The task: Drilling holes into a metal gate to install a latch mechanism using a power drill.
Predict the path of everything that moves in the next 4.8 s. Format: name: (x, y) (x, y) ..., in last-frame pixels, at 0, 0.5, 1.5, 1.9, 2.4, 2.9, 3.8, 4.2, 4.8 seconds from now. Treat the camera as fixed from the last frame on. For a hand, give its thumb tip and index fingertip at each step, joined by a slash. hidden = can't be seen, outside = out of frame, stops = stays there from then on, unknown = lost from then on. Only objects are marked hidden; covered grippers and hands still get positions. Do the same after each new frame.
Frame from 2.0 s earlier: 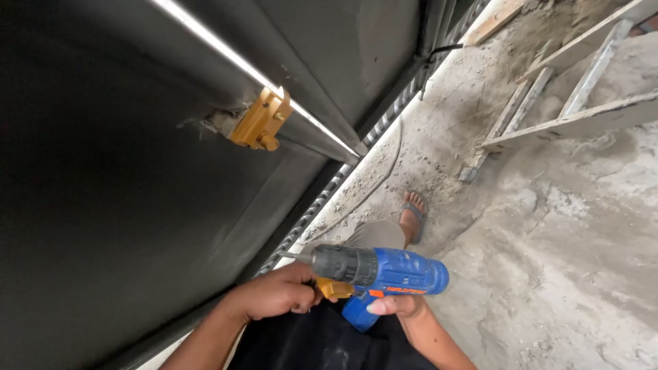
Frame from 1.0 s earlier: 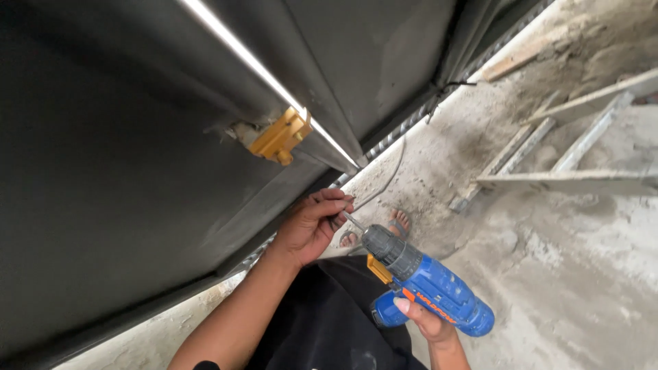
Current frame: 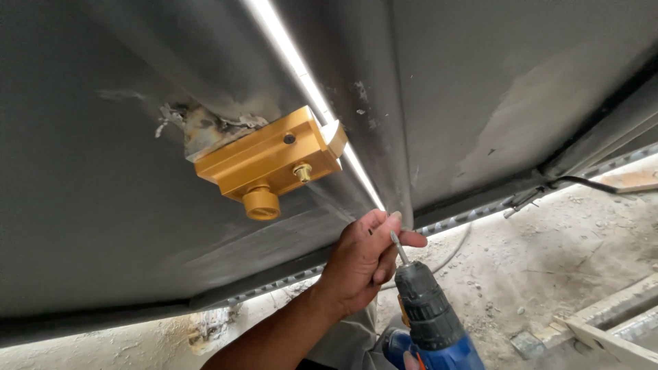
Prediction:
blue cordless drill: (460, 362) (440, 340) outside outside outside outside outside outside outside
black screw: (399, 227) (389, 208) (384, 143) (378, 138) (379, 139) (385, 144) (378, 146) (403, 203) (404, 197)
left hand: (398, 217)/(395, 230) (396, 209)/(392, 229) (384, 163)/(433, 176) (379, 159)/(424, 174) (382, 163)/(429, 175) (385, 166)/(432, 181) (380, 163)/(434, 180) (518, 338)/(450, 311) (537, 349)/(484, 353)

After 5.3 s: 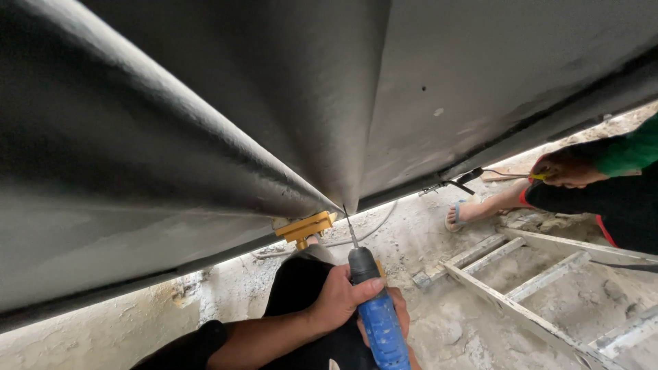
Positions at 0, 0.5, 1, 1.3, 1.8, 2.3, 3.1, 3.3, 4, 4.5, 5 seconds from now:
blue cordless drill: (377, 312) (380, 316) (378, 315) (378, 313) (379, 316) (379, 314) (379, 316) (384, 276) (420, 310) (429, 334) (368, 349)
brass latch strike plate: (379, 269) (355, 262) (332, 256) (335, 264) (347, 280) (346, 280) (346, 281) (348, 254) (349, 247) (358, 281) (314, 303)
bunch of spare screws: hidden hidden hidden hidden hidden hidden hidden hidden hidden (382, 309) (331, 326)
left hand: (383, 283)/(373, 287) (350, 272)/(359, 265) (335, 244)/(335, 252) (343, 266)/(351, 264) (363, 289)/(361, 291) (365, 304)/(369, 295) (364, 290)/(363, 288) (363, 276)/(362, 263) (358, 246)/(365, 256) (355, 277)/(390, 281) (316, 299)/(343, 295)
right hand: (375, 296)/(381, 295) (376, 297)/(386, 302) (381, 287)/(386, 308) (383, 289)/(387, 308) (364, 317)/(375, 299) (376, 315)/(386, 294) (376, 301)/(383, 285) (380, 279)/(388, 267) (401, 309)/(423, 295) (386, 326)/(404, 307) (334, 332)/(347, 312)

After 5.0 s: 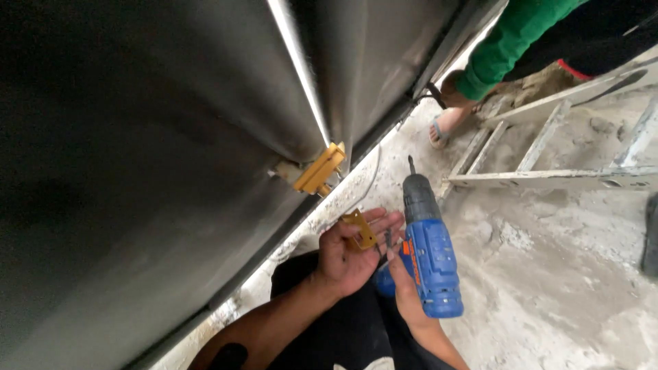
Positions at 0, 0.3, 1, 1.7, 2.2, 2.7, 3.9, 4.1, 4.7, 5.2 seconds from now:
blue cordless drill: (429, 247) (417, 252) (450, 209) (454, 209) (456, 207) (454, 268) (409, 255) (409, 252) (399, 247) (400, 241)
brass latch strike plate: (359, 231) (354, 238) (382, 239) (404, 252) (408, 257) (378, 209) (367, 186) (365, 185) (360, 180) (359, 181)
black screw: hidden hidden (416, 239) (429, 245) (407, 213) (388, 183) (365, 151) (363, 149) (355, 139) (352, 139)
bunch of spare screws: (386, 243) (378, 251) (424, 245) (432, 253) (428, 255) hidden hidden hidden hidden hidden
left hand: (358, 227)/(382, 211) (364, 233)/(371, 218) (410, 241)/(413, 224) (426, 248)/(420, 238) (423, 245)/(423, 244) (378, 179)/(378, 181) (366, 157)/(370, 165) (364, 157)/(372, 164) (357, 152)/(366, 154) (356, 151)/(365, 154)
right hand: (390, 248)/(393, 226) (381, 257)/(380, 237) (426, 252)/(425, 242) (428, 253)/(432, 235) (427, 249)/(430, 230) (456, 245)/(463, 255) (403, 255)/(411, 225) (396, 253)/(402, 229) (393, 249)/(399, 221) (399, 239)/(410, 213)

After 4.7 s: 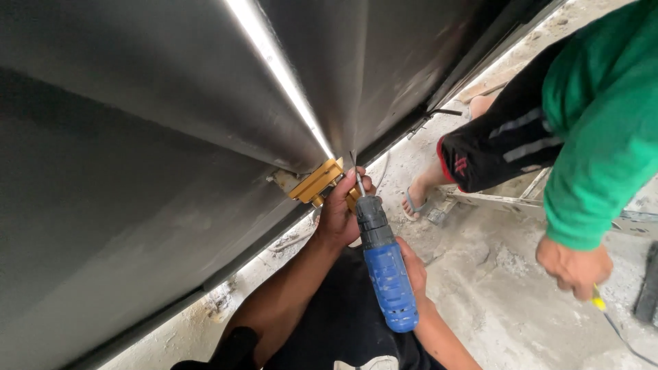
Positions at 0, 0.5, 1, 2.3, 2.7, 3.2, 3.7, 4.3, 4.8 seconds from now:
brass latch strike plate: (353, 198) (352, 198) (351, 192) (353, 226) stops
left hand: (354, 171)/(361, 173) (353, 170)/(361, 173) (349, 171)/(364, 174) (369, 235)/(379, 231) stops
right hand: (378, 266)/(389, 239) (386, 258)/(399, 234) (383, 257)/(395, 233) (386, 249)/(390, 230) (387, 249)/(390, 228) (386, 247)/(392, 228) stops

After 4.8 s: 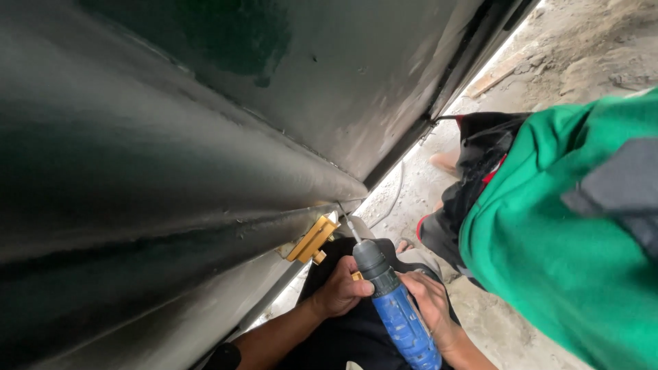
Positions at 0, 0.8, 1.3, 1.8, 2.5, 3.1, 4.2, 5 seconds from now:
left hand: (374, 287)/(387, 276) (374, 288)/(386, 276) (373, 289)/(389, 274) (372, 290)/(387, 276) (372, 287)/(383, 275) (369, 284)/(368, 278) (383, 289)/(390, 279) (384, 289)/(390, 281)

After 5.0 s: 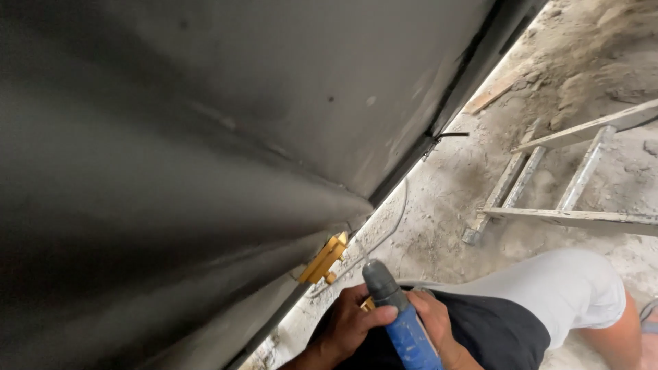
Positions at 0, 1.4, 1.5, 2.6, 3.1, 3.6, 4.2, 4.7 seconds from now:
blue cordless drill: (402, 321) (400, 326) (399, 316) (413, 321) (414, 324) (416, 320) (419, 315) (424, 315)
brass latch strike plate: (368, 304) (361, 306) (361, 294) (358, 257) (363, 259) (360, 261) (362, 261) (364, 266)
left hand: (393, 313)/(397, 303) (398, 306)/(390, 303) (389, 304)/(381, 304) (350, 235)/(360, 231) (354, 232)/(361, 229) (352, 235)/(359, 237) (352, 236)/(361, 237) (357, 239)/(366, 239)
right hand: (407, 314)/(404, 294) (398, 303)/(403, 274) (400, 295)/(399, 274) (418, 303)/(412, 285) (411, 294)/(423, 309) (392, 326)/(404, 303) (393, 325)/(388, 312) (396, 324)/(404, 303)

